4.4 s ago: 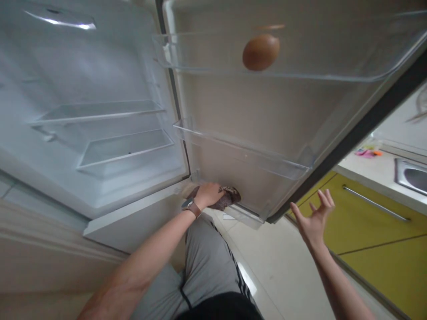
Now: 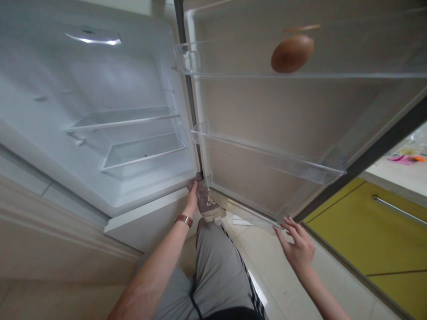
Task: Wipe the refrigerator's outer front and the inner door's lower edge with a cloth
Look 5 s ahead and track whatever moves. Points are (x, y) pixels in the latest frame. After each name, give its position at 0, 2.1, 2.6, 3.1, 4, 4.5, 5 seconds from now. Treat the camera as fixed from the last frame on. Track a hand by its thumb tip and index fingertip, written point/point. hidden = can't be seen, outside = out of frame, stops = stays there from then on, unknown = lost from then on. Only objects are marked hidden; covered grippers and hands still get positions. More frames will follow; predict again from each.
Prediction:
brown patterned cloth: (207, 203) (220, 202) (215, 203) (229, 212) (218, 198) (256, 227) (240, 211)
refrigerator door with clear shelves: (277, 120) (256, 128) (250, 124) (255, 123) (253, 117) (252, 114) (250, 114)
left hand: (197, 182)/(202, 183) (256, 208)/(249, 210) (232, 202)/(229, 201) (255, 217)/(249, 216) (232, 191)/(223, 194) (281, 226)/(272, 225) (248, 203)/(247, 203)
right hand: (276, 228)/(280, 225) (274, 241)/(271, 235) (270, 246)/(268, 240) (273, 243)/(270, 237) unknown

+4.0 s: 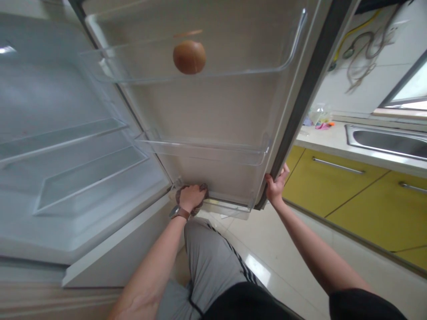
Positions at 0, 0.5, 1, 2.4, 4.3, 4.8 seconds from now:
brown patterned cloth: (193, 199) (233, 213) (217, 204) (234, 202) hidden (260, 244)
left hand: (205, 188)/(198, 194) (251, 203)/(246, 206) (222, 194)/(221, 195) (230, 181)/(236, 187) unknown

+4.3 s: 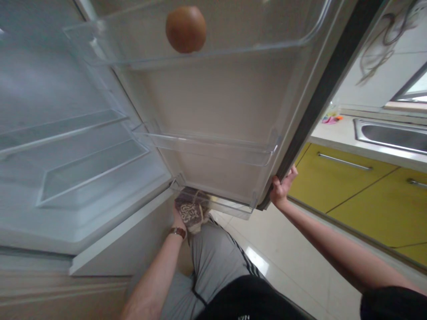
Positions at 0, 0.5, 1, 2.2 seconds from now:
brown patterned cloth: hidden (262, 237) (167, 206) (234, 216)

